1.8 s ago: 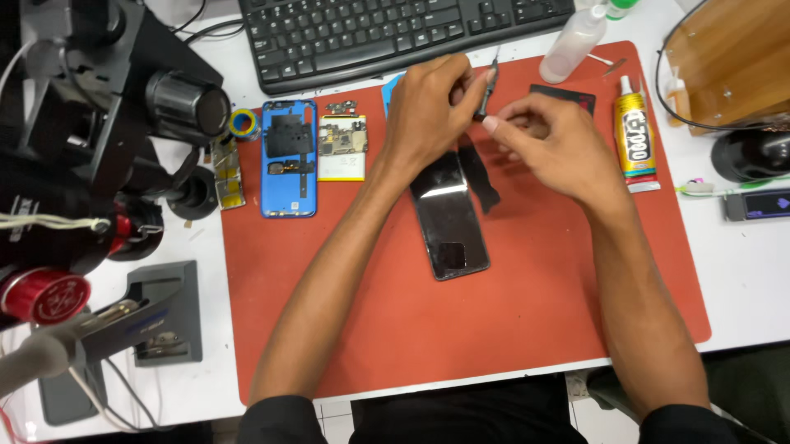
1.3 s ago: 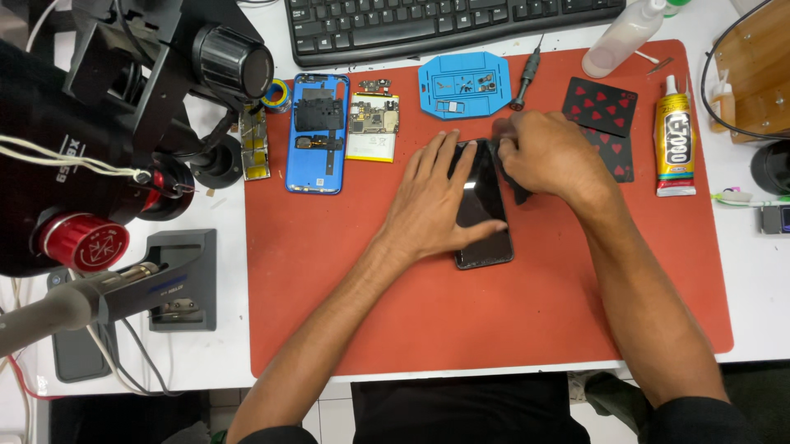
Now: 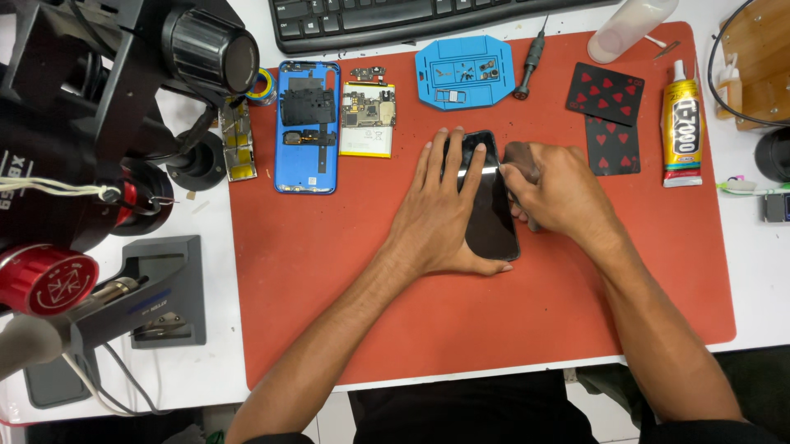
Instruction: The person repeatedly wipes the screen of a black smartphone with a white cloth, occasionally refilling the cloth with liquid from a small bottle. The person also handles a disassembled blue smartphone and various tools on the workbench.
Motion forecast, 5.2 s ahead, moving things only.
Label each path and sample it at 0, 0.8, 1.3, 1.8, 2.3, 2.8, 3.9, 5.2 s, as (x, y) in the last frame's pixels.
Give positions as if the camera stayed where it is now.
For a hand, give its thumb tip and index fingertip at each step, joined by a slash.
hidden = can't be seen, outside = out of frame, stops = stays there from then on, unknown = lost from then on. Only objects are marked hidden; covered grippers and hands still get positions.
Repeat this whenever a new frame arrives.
thin metal pry tool: (523, 179) (518, 150) (519, 148) (526, 180) (538, 187) (523, 174) (521, 154) (519, 147)
right hand: (502, 175)/(508, 186) (485, 144)/(499, 149) (493, 147)/(505, 155) (500, 176)/(510, 187) (505, 184)/(514, 188) (494, 161)/(512, 170) (494, 143)/(498, 134) (495, 131)/(513, 146)

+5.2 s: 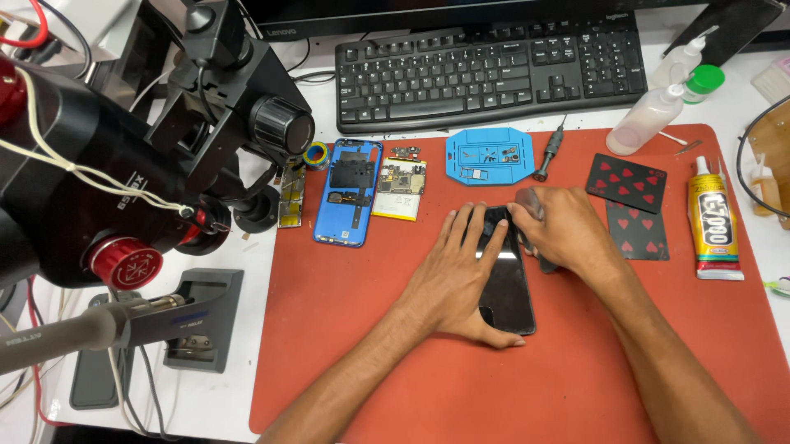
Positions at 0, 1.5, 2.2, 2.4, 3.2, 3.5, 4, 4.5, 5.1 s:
thin metal pry tool: (535, 224) (538, 264) (546, 310) (548, 328) (543, 305) (529, 243) (532, 229) (537, 224) (548, 288)
left hand: (522, 345)/(505, 223) (517, 347)/(505, 224) (514, 344)/(507, 223) (516, 345)/(506, 226) (517, 344)/(506, 225) (513, 346)/(510, 226) (513, 340)/(507, 213) (518, 326)/(510, 202) (514, 325)/(505, 205)
right hand: (512, 209)/(530, 224) (524, 244)/(546, 261) (531, 302)/(543, 319) (533, 308)/(556, 333) (530, 294)/(556, 316) (521, 239)/(536, 260) (511, 216)/(529, 226) (518, 214)/(532, 227) (531, 278)/(544, 301)

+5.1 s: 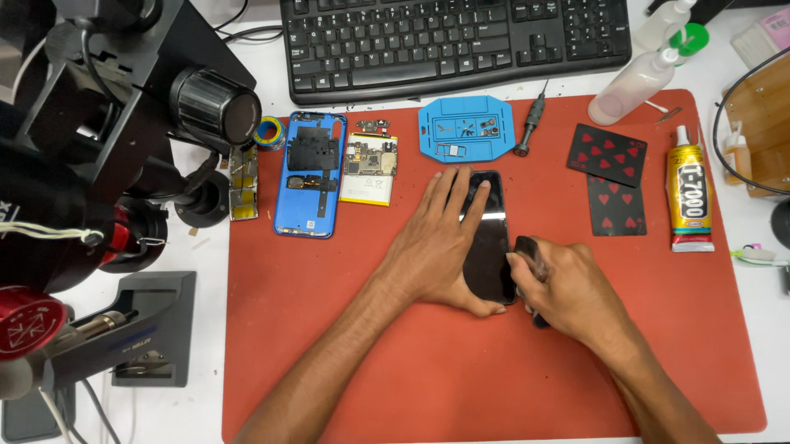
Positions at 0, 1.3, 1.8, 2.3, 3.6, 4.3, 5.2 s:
thin metal pry tool: (532, 271) (534, 268) (533, 259) (531, 240) (545, 273) (543, 285) (533, 259)
right hand: (514, 261)/(528, 285) (513, 248)/(534, 279) (512, 235)/(527, 266) (511, 214)/(523, 246) (522, 257)/(520, 274) (516, 267)/(528, 292) (510, 235)/(521, 266)

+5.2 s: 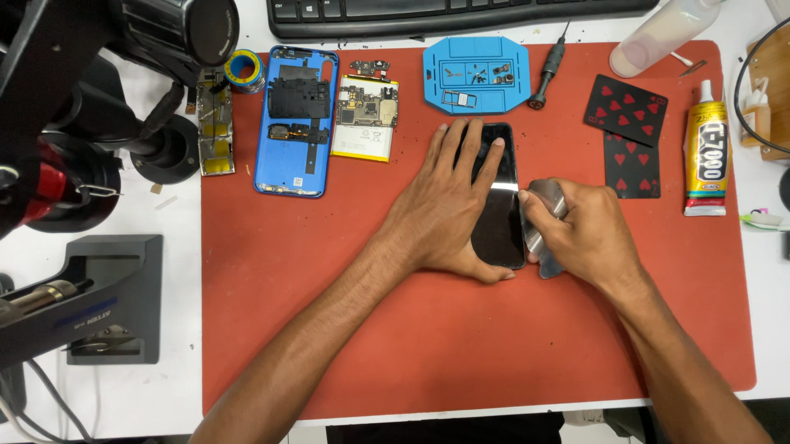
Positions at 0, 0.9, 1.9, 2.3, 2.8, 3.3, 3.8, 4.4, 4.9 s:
thin metal pry tool: (544, 222) (560, 229) stops
translucent squeeze bottle: (663, 35) (663, 35) (704, 7) (676, 25) (669, 31) (587, 96) (505, 155) (466, 201) (470, 207)
left hand: (510, 280)/(502, 141) (527, 266)/(507, 137) outside outside outside (656, 65)/outside (534, 193)/(556, 110) (480, 227)/(508, 172) (480, 232)/(512, 182)
right hand: (523, 195)/(534, 228) (585, 149)/(564, 181) (769, 6)/(769, 17) (674, 29)/outside (674, 28)/outside (592, 112)/(648, 41) (565, 179)/(601, 100) (560, 185)/(542, 186) (566, 178)/(538, 188)

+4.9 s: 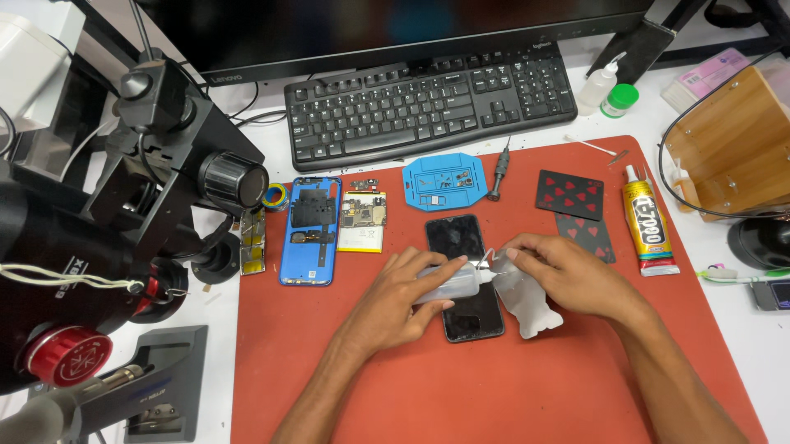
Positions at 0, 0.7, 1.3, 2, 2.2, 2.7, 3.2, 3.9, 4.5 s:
translucent squeeze bottle: (449, 282) (452, 283) (453, 283) (452, 283) (452, 282) (451, 282) (449, 282) (449, 280) (454, 266)
left hand: (449, 302)/(466, 260) (454, 301)/(471, 263) (454, 302)/(473, 264) (453, 301)/(470, 264) (453, 300)/(470, 265) (452, 300)/(471, 262) (452, 302)/(469, 265) (451, 300)/(468, 263) (456, 288)/(460, 238)
right hand: (512, 253)/(496, 262) (514, 252)/(497, 261) (513, 254)/(497, 263) (512, 255)/(496, 263) (513, 254)/(496, 262) (514, 254)/(497, 263) (514, 254)/(497, 264) (513, 255)/(498, 264) (515, 236)/(506, 227)

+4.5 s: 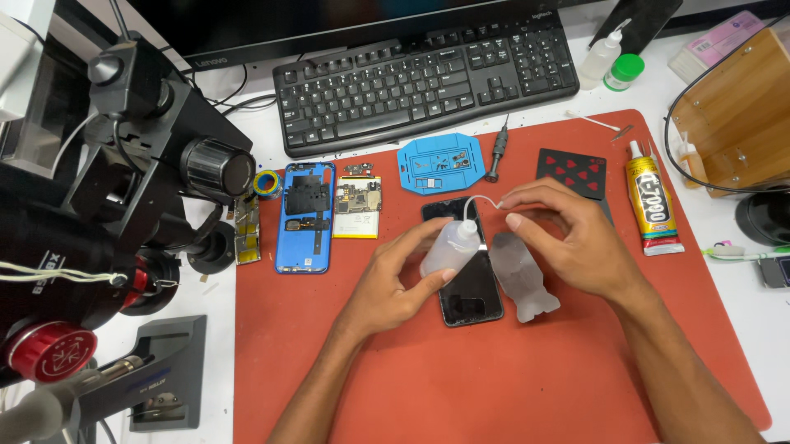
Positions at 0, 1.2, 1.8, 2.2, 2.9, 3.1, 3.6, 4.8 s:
translucent squeeze bottle: (449, 250) (450, 278) (450, 287) (450, 287) (451, 288) (451, 287) (461, 256) (593, 113)
left hand: (451, 273)/(454, 221) (442, 240)/(449, 224) (445, 245)/(453, 242) (445, 246)/(453, 245) (443, 247)/(454, 246) (447, 250)/(455, 251) (449, 254)/(446, 200) (574, 140)/(575, 103)
right hand: (512, 218)/(503, 209) (458, 296)/(451, 252) (465, 298)/(460, 257) (465, 297)/(460, 256) (463, 298)/(460, 259) (462, 299)/(459, 258) (469, 274)/(474, 233) (593, 126)/(622, 91)

